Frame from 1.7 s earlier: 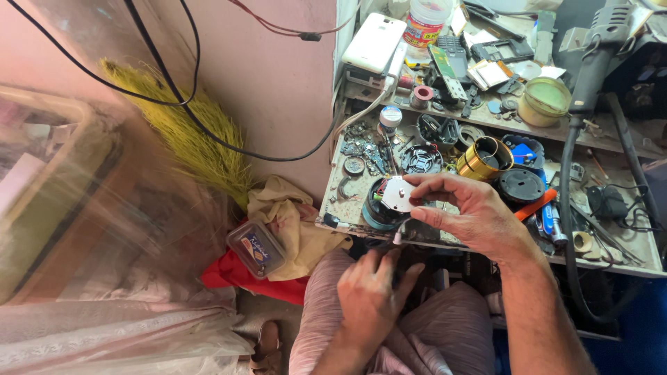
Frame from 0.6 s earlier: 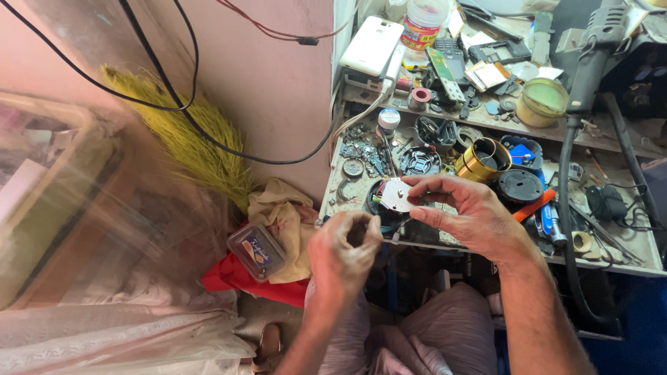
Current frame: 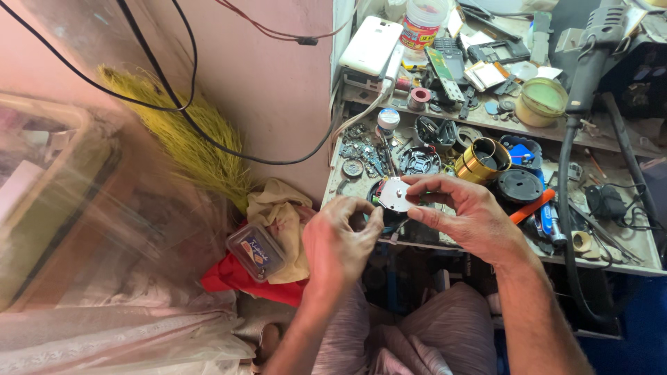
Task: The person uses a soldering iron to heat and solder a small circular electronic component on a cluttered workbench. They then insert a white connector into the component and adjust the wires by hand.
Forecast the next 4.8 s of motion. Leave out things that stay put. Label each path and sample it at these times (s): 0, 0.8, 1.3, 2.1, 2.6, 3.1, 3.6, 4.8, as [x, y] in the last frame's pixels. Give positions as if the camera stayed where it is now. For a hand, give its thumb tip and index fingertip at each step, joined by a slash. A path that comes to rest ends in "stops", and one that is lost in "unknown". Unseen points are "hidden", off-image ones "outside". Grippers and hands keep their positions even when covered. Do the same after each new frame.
left hand: [382, 211]/[371, 212] [376, 235]/[372, 218] [382, 227]/[377, 213] [387, 230]/[380, 220] [388, 232]/[382, 224] [388, 242]/[387, 216] [378, 254]/[386, 216] [384, 235]/[374, 223]

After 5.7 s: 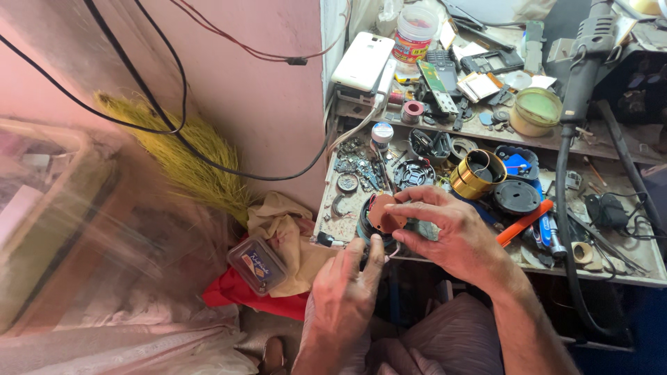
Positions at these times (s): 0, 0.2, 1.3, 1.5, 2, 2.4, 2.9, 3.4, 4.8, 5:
left hand: [371, 268]/[377, 237] [373, 266]/[377, 237] [376, 257]/[374, 233] [374, 262]/[377, 231] [375, 256]/[377, 231] [376, 259]/[378, 229] [374, 256]/[376, 232] [370, 255]/[381, 224] [371, 245]/[374, 223] [370, 245]/[373, 222]
right hand: [396, 237]/[392, 210] [399, 238]/[393, 210] [403, 238]/[385, 222] [402, 237]/[382, 222] [399, 237]/[382, 217] [417, 233]/[397, 220] [418, 238]/[398, 221] [442, 219]/[426, 206] [396, 241]/[402, 236] [395, 244]/[401, 238]

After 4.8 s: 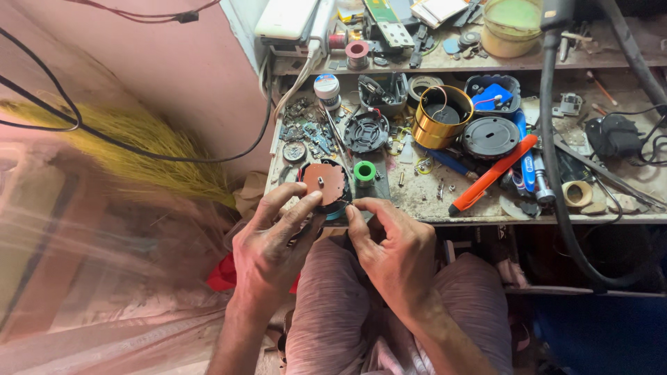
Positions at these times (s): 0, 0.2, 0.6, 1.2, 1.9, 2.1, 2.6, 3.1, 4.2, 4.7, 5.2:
left hand: [322, 218]/[316, 194] [322, 218]/[315, 193] [322, 217]/[316, 192] [323, 219]/[316, 193] [316, 210]/[313, 191] [316, 209]/[313, 189] [315, 209]/[313, 191] [317, 210]/[314, 190] [306, 188]/[297, 179] [284, 181]/[296, 163] [305, 177]/[308, 165]
right hand: [350, 210]/[358, 203] [350, 214]/[357, 206] [348, 215]/[357, 210] [345, 220]/[354, 211] [365, 181]/[358, 156] [356, 185]/[350, 151] [357, 181]/[343, 156] [368, 162]/[357, 144] [327, 197]/[316, 157] [331, 194]/[320, 167] [330, 196]/[324, 166]

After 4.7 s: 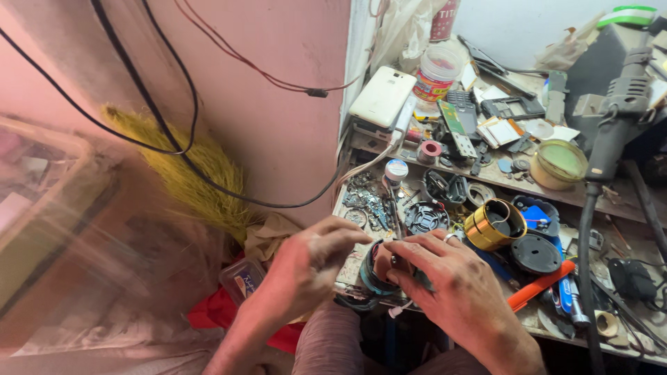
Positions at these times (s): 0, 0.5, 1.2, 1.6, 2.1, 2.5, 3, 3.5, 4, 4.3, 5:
left hand: [351, 252]/[368, 238] [373, 253]/[375, 241] [368, 259]/[380, 239] [399, 299]/[385, 231] [398, 290]/[387, 243] [400, 293]/[382, 241] [392, 288]/[379, 250] [382, 286]/[371, 252] [378, 283]/[371, 248] [377, 283]/[369, 248] [384, 281]/[375, 247]
right hand: [395, 275]/[391, 248] [393, 277]/[393, 248] [393, 275]/[395, 236] [393, 270]/[398, 234] [411, 270]/[407, 236] [401, 276]/[405, 226] [443, 278]/[450, 239] [455, 301]/[460, 272] [524, 320]/[532, 307] [480, 308]/[493, 305] [484, 309]/[490, 309]

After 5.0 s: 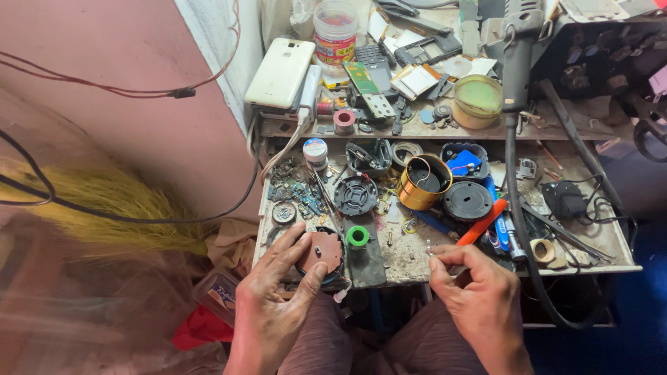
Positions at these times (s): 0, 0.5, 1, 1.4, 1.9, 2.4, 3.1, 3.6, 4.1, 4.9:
round copper-and-white circuit board: [320, 252] [322, 253] [321, 251] [322, 249] [324, 247] [327, 246] [339, 239] [342, 236] [335, 237] [322, 240]
small metal screw: [428, 249] [429, 245] [400, 248] hidden hidden hidden hidden hidden hidden hidden
left hand: [323, 268]/[308, 235] [323, 270]/[310, 237] [323, 272]/[315, 253] [311, 264]/[315, 246] [313, 260]/[303, 242] [346, 296]/[287, 250] [338, 287]/[303, 266] [343, 284]/[312, 264] [341, 283]/[306, 256] [318, 281]/[301, 234]
right hand: [434, 264]/[439, 262] [439, 253]/[427, 237] [413, 253]/[399, 243] [409, 255]/[411, 241] [336, 268]/[332, 233] [331, 263]/[324, 217] [343, 255]/[333, 226] [349, 254]/[337, 223] [347, 254]/[337, 223] [340, 254]/[338, 231]

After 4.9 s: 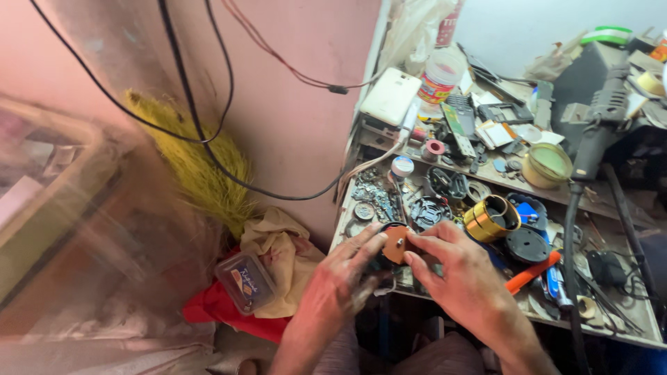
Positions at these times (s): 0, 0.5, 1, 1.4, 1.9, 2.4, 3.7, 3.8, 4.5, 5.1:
round copper-and-white circuit board: [396, 244] [391, 243] [392, 244] [387, 243] [383, 242] [386, 243] [390, 242] stops
left hand: [382, 279]/[384, 232] [392, 232]/[386, 223] [388, 239]/[381, 228] [384, 240]/[375, 225] [380, 238]/[370, 224] [383, 240]/[375, 228] [386, 240]/[378, 226] stops
right hand: [408, 260]/[409, 240] [395, 259]/[401, 239] [413, 255]/[406, 235] [468, 276]/[467, 259] [497, 284]/[500, 273] [467, 281]/[470, 275] [412, 269]/[411, 256] [411, 268]/[412, 258] [414, 269]/[413, 260] [415, 269]/[417, 261]

